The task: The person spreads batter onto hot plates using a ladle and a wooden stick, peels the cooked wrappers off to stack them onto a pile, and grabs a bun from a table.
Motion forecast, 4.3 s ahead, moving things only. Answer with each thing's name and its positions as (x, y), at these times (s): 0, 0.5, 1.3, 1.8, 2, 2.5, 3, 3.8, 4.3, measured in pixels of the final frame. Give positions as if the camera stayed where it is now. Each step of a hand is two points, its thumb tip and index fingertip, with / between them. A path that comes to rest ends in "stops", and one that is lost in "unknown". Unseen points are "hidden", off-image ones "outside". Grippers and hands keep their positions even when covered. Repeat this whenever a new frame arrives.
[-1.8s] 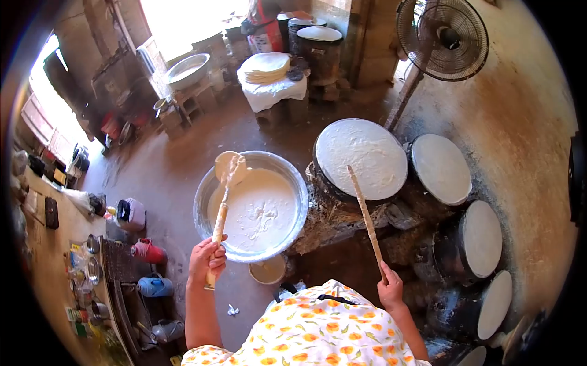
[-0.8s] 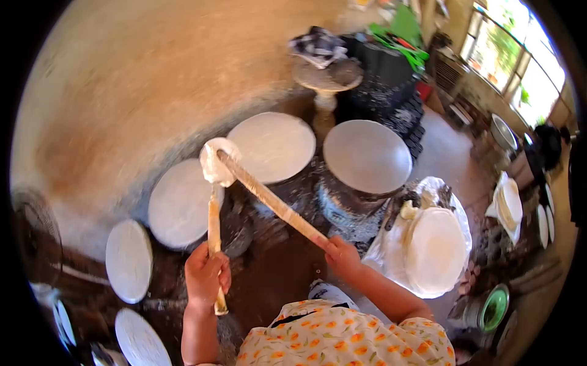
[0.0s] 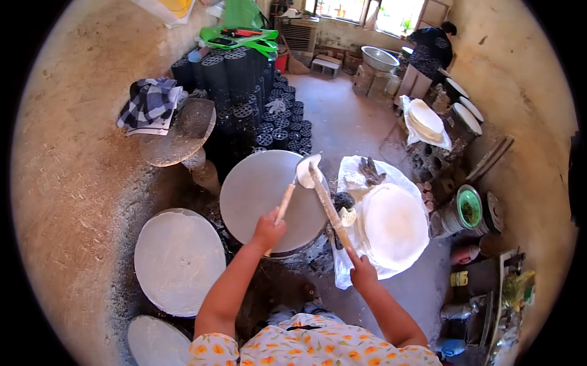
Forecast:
metal ladle with wooden handle: (288, 197) (254, 158) (224, 179) (219, 195) (212, 195) (205, 199) (203, 203) (202, 231) (209, 241)
long flat wooden stick: (332, 215) (328, 215) (311, 209) (263, 208) (299, 187) (308, 189) (284, 189) (282, 219) (289, 212)
left hand: (280, 220)/(282, 213) (246, 193)/(242, 169) (214, 213)/(225, 206) (215, 230)/(222, 229) (211, 233)/(217, 231) (204, 235)/(210, 235) (205, 239)/(211, 239) (213, 268)/(219, 267) (223, 277)/(229, 275)
right hand: (355, 269)/(349, 250) (346, 273)/(344, 254) (318, 244)/(317, 224) (300, 246)/(288, 228) (312, 227)/(306, 209) (320, 224)/(314, 207) (318, 225)/(306, 209) (339, 231)/(320, 226) (338, 217)/(322, 213)

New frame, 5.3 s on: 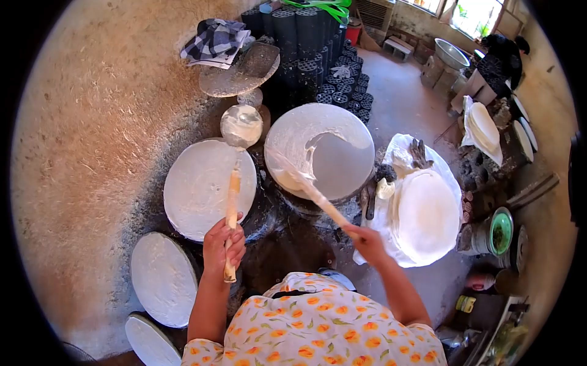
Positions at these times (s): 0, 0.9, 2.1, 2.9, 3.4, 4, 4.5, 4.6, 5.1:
metal ladle with wooden handle: (235, 183) (186, 214) (254, 178) (245, 190) (260, 191) (255, 196) (257, 193) (259, 189) (278, 188)
long flat wooden stick: (316, 196) (332, 219) (366, 189) (365, 160) (335, 172) (349, 166) (340, 170) (349, 154) (329, 187)
left hand: (229, 227)/(241, 216) (202, 241)/(211, 231) (239, 220)/(247, 211) (230, 239)/(236, 227) (245, 231)/(253, 222) (249, 233)/(253, 237) (252, 227)/(255, 235) (255, 222)/(256, 230) (275, 219)/(277, 224)
right hand: (356, 241)/(347, 229) (343, 275)/(338, 255) (378, 233)/(374, 216) (374, 202)/(374, 181) (355, 219)/(350, 197) (362, 211)/(360, 188) (355, 198)/(349, 180) (358, 193)/(355, 176) (351, 234)/(346, 213)

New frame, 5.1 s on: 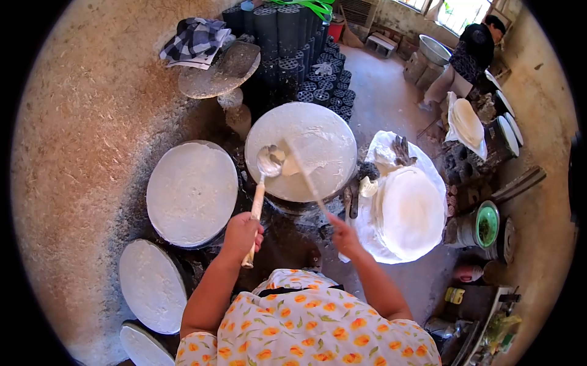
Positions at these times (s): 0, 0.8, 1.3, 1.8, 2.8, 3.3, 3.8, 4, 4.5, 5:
metal ladle with wooden handle: (259, 197) (237, 218) (224, 225) (160, 350) outside stops
long flat wooden stick: (311, 188) (299, 208) (304, 195) (234, 219) (187, 340) (206, 360) (202, 345) (204, 329) (204, 323) (246, 302)
thin round white wrapper: (145, 347) (145, 347) (145, 347) (145, 347) (145, 347) (145, 347) outside outside hidden hidden
left hand: (257, 224)/(260, 229) (224, 254)/(238, 245) (219, 259)/(231, 250) outside/(182, 364) outside outside (166, 356)/(160, 355) (161, 354)/(159, 353) outside outside
right hand: (335, 234)/(329, 213) (339, 260)/(327, 243) (335, 242)/(323, 216) (286, 235)/(264, 227) (210, 338)/(190, 334) (231, 353)/(213, 353) (241, 343)/(222, 341) (250, 330)/(230, 329) (261, 330)/(239, 325) (308, 320)/(289, 309)

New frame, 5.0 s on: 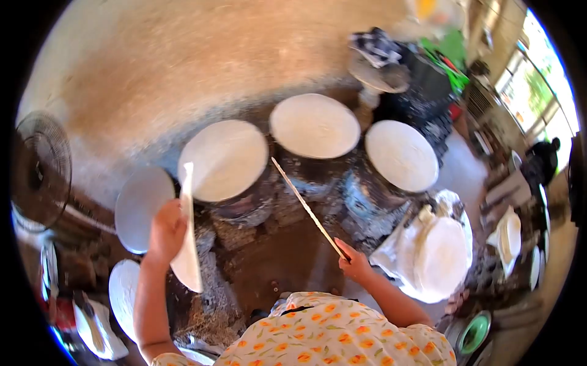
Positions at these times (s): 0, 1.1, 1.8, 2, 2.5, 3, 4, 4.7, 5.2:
metal ladle with wooden handle: outside outside outside outside outside outside outside (120, 352) (127, 203)
long flat wooden stick: (311, 211) (454, 298) (250, 258) (185, 294) (169, 289) (172, 291) (160, 307) (139, 303) (164, 189)
thin round white wrapper: (187, 229) (448, 257) hidden hidden hidden hidden hidden hidden hidden
left hand: (182, 216)/(178, 217) (415, 262)/(415, 263) (248, 359)/(255, 354) outside/(233, 362) outside outside outside (136, 362)/(139, 365) (139, 217)/(140, 220)
right hand: (342, 261)/(338, 240) (430, 328)/(441, 317) (312, 276)/(295, 271) (240, 297)/(217, 300) (205, 297)/(184, 293) (216, 298)/(195, 297) (202, 299)/(183, 305) (187, 294)/(167, 301) (207, 207)/(188, 195)

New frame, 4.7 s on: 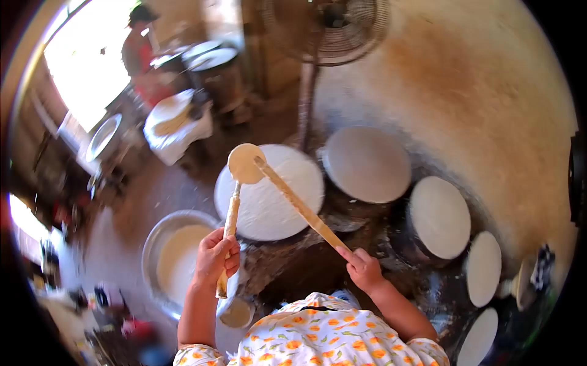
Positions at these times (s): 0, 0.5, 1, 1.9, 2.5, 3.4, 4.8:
metal ladle with wooden handle: (233, 210) (396, 159) (387, 142) (369, 117) (353, 131) (340, 131) (332, 142)
long flat wooden stick: (305, 210) (410, 186) (409, 191) (395, 165) (388, 170) (360, 164) (371, 174)
left hand: (233, 238)/(232, 243) (391, 178)/(391, 181) (366, 156)/(372, 145) (356, 134)/(360, 136) (343, 149)/(347, 152) (330, 150)/(334, 153) (329, 164)/(333, 161)
right hand: (351, 263)/(339, 249) (415, 234)/(419, 213) (410, 240)/(416, 221) (395, 194)/(397, 180) (389, 196)/(390, 182) (380, 198)/(375, 183) (406, 196)/(394, 186)

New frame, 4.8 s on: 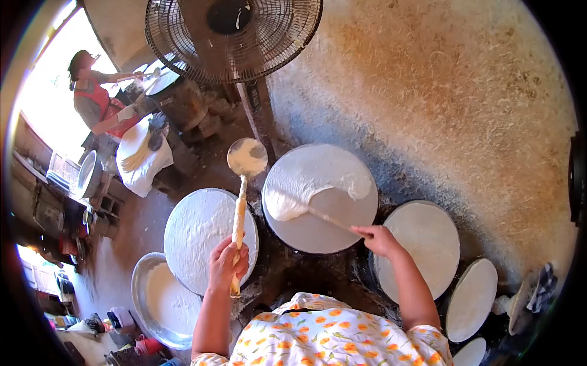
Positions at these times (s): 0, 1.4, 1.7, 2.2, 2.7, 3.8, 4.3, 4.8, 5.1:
metal ladle with wooden handle: (240, 209) (230, 255) (213, 261) (217, 266) (247, 260) (243, 261) (248, 261) (258, 257) (260, 257)
long flat wooden stick: (321, 215) (297, 248) (332, 257) (324, 264) (319, 272) (369, 221) (371, 234) (339, 235) (371, 219)
left hand: (234, 243)/(243, 234) (220, 286)/(232, 279) (205, 287)/(214, 289) (208, 291)/(213, 295) (231, 288)/(237, 292) (229, 294)/(240, 288) (233, 294)/(244, 288) (242, 288)/(250, 288) (246, 283)/(251, 287)
right hand: (367, 241)/(352, 228) (329, 296)/(323, 282) (348, 306)/(340, 292) (336, 314)/(330, 298) (335, 320)/(330, 307) (366, 261)/(369, 239) (365, 267)/(369, 248) (339, 280)/(341, 260) (367, 254)/(370, 235)

